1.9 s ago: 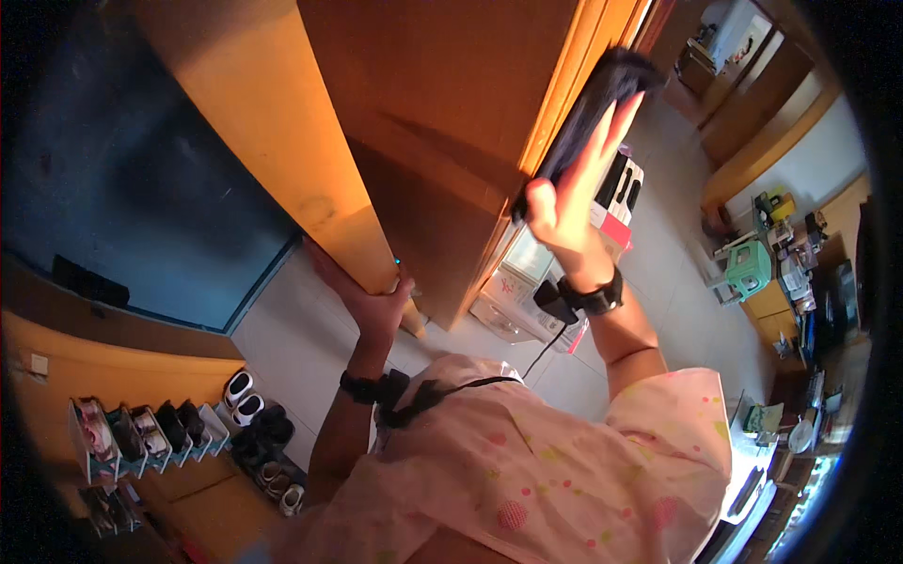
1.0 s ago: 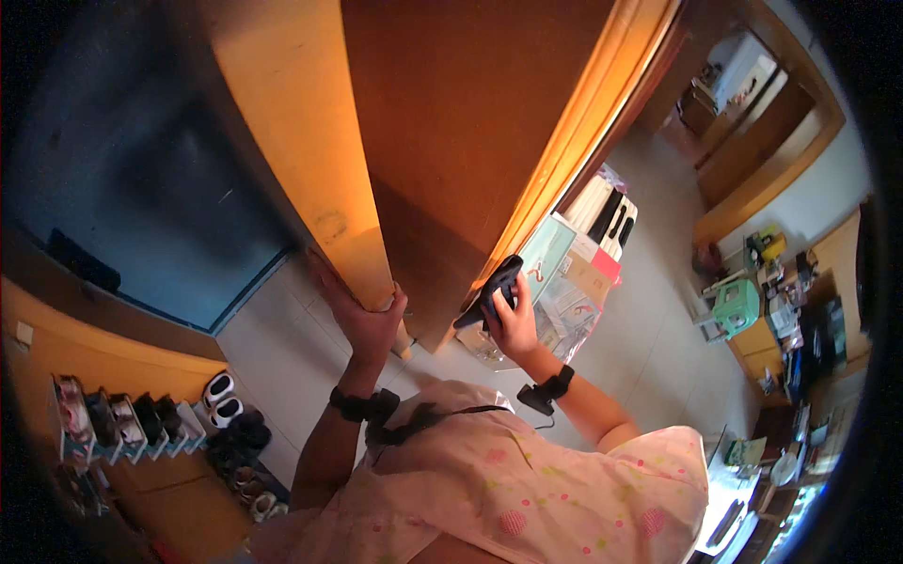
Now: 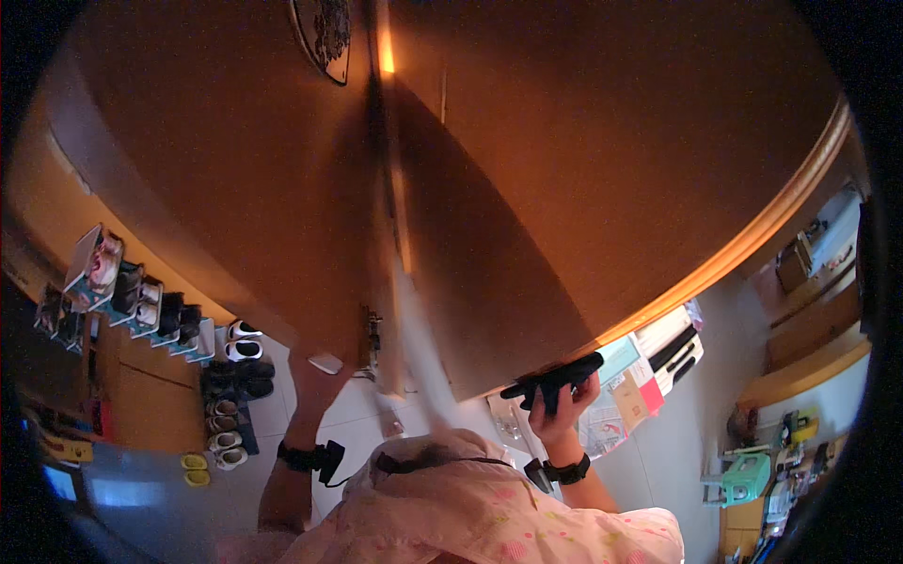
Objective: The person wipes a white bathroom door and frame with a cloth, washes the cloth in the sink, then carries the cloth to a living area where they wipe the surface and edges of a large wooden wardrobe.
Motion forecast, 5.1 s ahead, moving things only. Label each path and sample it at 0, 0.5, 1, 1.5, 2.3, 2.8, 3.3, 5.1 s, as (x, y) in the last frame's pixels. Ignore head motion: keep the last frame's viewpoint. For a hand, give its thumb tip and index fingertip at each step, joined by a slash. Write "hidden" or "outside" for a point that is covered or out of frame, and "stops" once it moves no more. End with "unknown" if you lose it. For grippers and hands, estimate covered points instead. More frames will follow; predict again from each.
dark cleaning cloth: (555, 379) (560, 385) (571, 384) (593, 297) (525, 129) (428, 106) (553, 309) (576, 143)
wooden door with cat sticker: (261, 190) (209, 206) (223, 180) (215, 137) (315, 72) stops
left hand: (351, 359)/(323, 331) (221, 334)/(198, 313) (180, 295)/(168, 281) (188, 257)/(173, 245) (310, 140)/(316, 133) (332, 141)/(337, 139) (336, 144)/(342, 141) (330, 156)/(337, 156)
right hand: (542, 394)/(558, 379) (553, 395)/(580, 377) (573, 377)/(599, 387) (555, 298)/(625, 287) (497, 156)/(524, 104) (408, 113)/(411, 90) (528, 300)/(569, 294) (539, 159)/(609, 132)

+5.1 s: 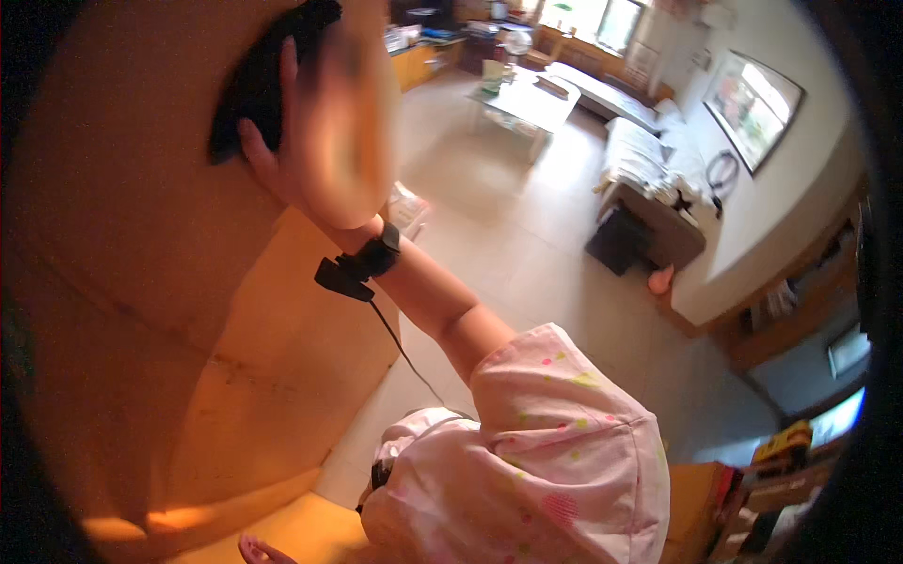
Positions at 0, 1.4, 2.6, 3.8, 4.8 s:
dark cleaning cloth: (268, 82) (335, 184) (199, 410) (235, 389) (356, 289)
left hand: (248, 539)/(243, 535) (239, 526)/(232, 519) outside (253, 556)/(250, 554) (276, 523)/(274, 521)
right hand: (245, 139)/(293, 43) (324, 223)/(326, 178) (213, 430)/(199, 426) (247, 402)/(230, 409) (360, 294)/(342, 313)

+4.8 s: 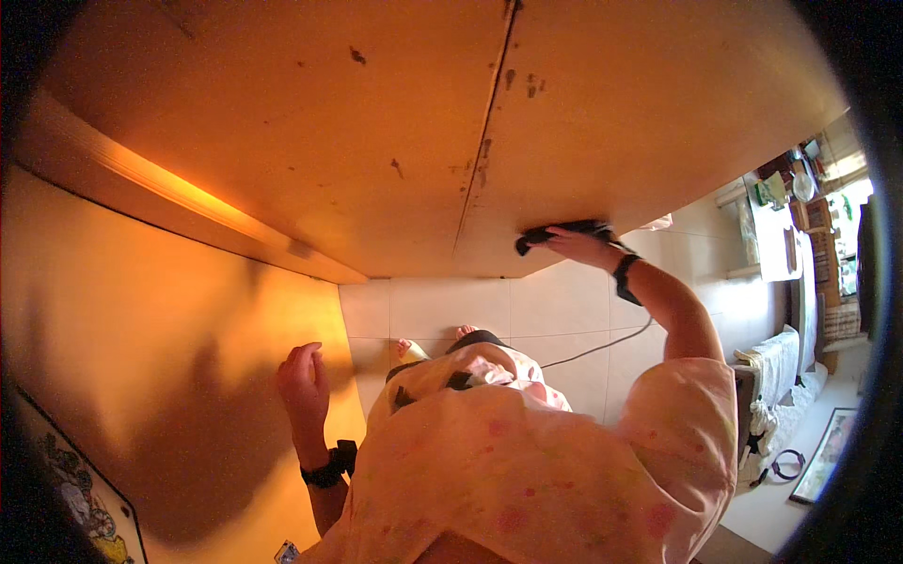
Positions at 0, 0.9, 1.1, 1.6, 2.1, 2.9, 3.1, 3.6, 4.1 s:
dark cleaning cloth: (564, 233) (414, 239) (363, 237) (303, 197) (680, 97) (224, 85) (217, 142) (332, 215) (496, 186)
left hand: (316, 353)/(315, 348) (291, 427)/(290, 420) (282, 452)/(282, 445) (284, 433)/(280, 426) (315, 394)/(313, 387) (278, 412)/(277, 407) (275, 413)/(277, 408) (266, 415)/(264, 411) (273, 359)/(274, 355)
right hand: (563, 239)/(536, 237) (412, 251)/(397, 246) (369, 258)/(356, 254) (310, 221)/(278, 211) (651, 102)/(706, 79) (232, 121)/(187, 95) (226, 170)/(180, 158) (328, 227)/(300, 226) (473, 214)/(477, 192)

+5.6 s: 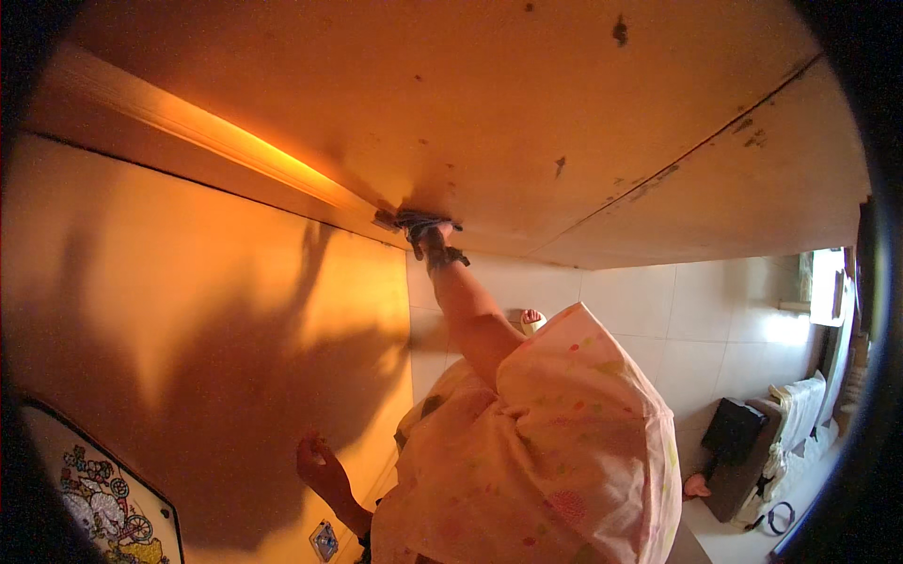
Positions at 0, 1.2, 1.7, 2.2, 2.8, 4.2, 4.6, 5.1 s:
dark cleaning cloth: (426, 223) hidden (416, 222) (603, 251) (683, 253) (611, 249) (684, 280) (745, 300)
left hand: (315, 438)/(315, 433) (343, 398)/(344, 393) (318, 458)/(319, 457) (335, 406)/(332, 405) (385, 364)/(386, 353) (374, 428)/(372, 421) (413, 377)/(412, 374) (396, 421)/(397, 413)

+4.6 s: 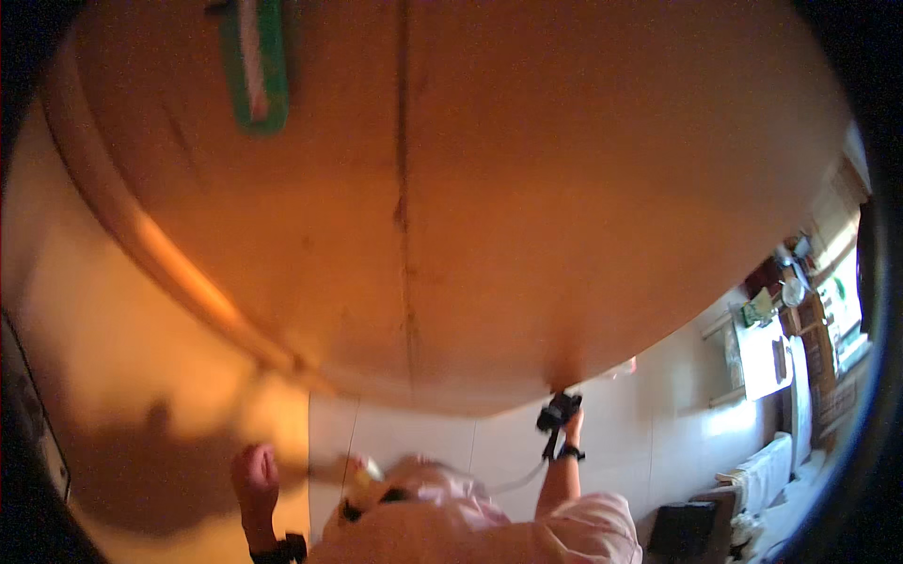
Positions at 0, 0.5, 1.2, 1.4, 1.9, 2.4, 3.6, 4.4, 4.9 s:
dark cleaning cloth: (559, 410) (624, 414) (809, 283) (703, 127) (791, 164) outside hidden hidden hidden
left hand: (264, 456)/(265, 455) (244, 480)/(246, 475) (197, 490)/(198, 481) (195, 484)/(196, 473) (205, 495)/(208, 489) (214, 488)/(215, 480) (231, 503)/(228, 499) (227, 518)/(224, 514) (220, 542)/(217, 536)
right hand: (578, 393)/(559, 399) (650, 400)/(642, 389) (791, 281)/(833, 274) (595, 150)/(676, 107) (731, 151)/(783, 121) (521, 44)/outside unknown

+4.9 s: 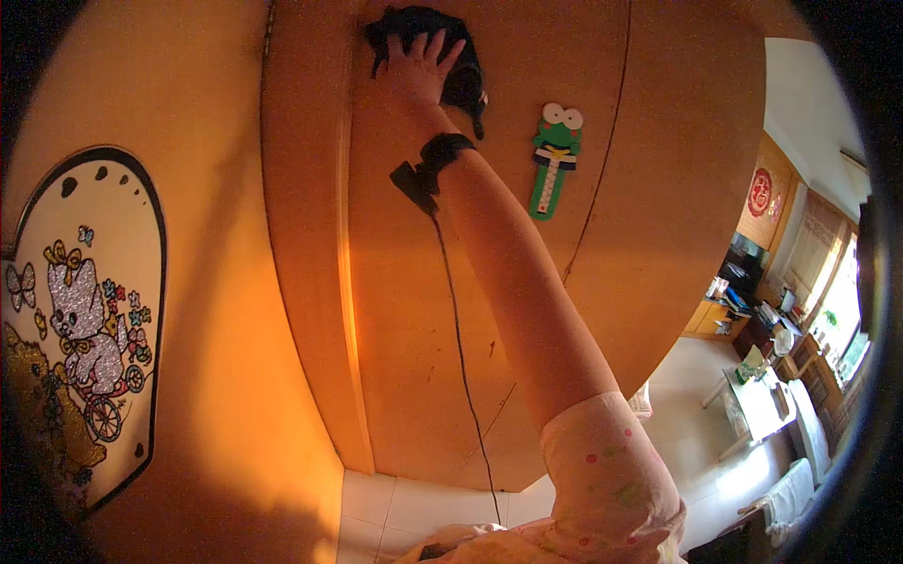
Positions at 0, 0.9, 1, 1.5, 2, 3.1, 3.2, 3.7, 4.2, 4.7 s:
dark cleaning cloth: (426, 51) (442, 91) (455, 78) (597, 80) (623, 188) (450, 64) (445, 79) (380, 273) (416, 332) (625, 347)
left hand: outside outside outside (291, 540)/(288, 537) (287, 532)/(282, 539) outside outside outside outside (379, 473)/(367, 443)
right hand: (388, 60)/(397, 33) (441, 111)/(418, 104) (456, 87)/(433, 83) (594, 87)/(571, 77) (609, 209)/(607, 197) (423, 75)/(433, 40) (401, 82)/(417, 42) (365, 299)/(366, 282) (416, 351)/(407, 338) (606, 360)/(621, 347)

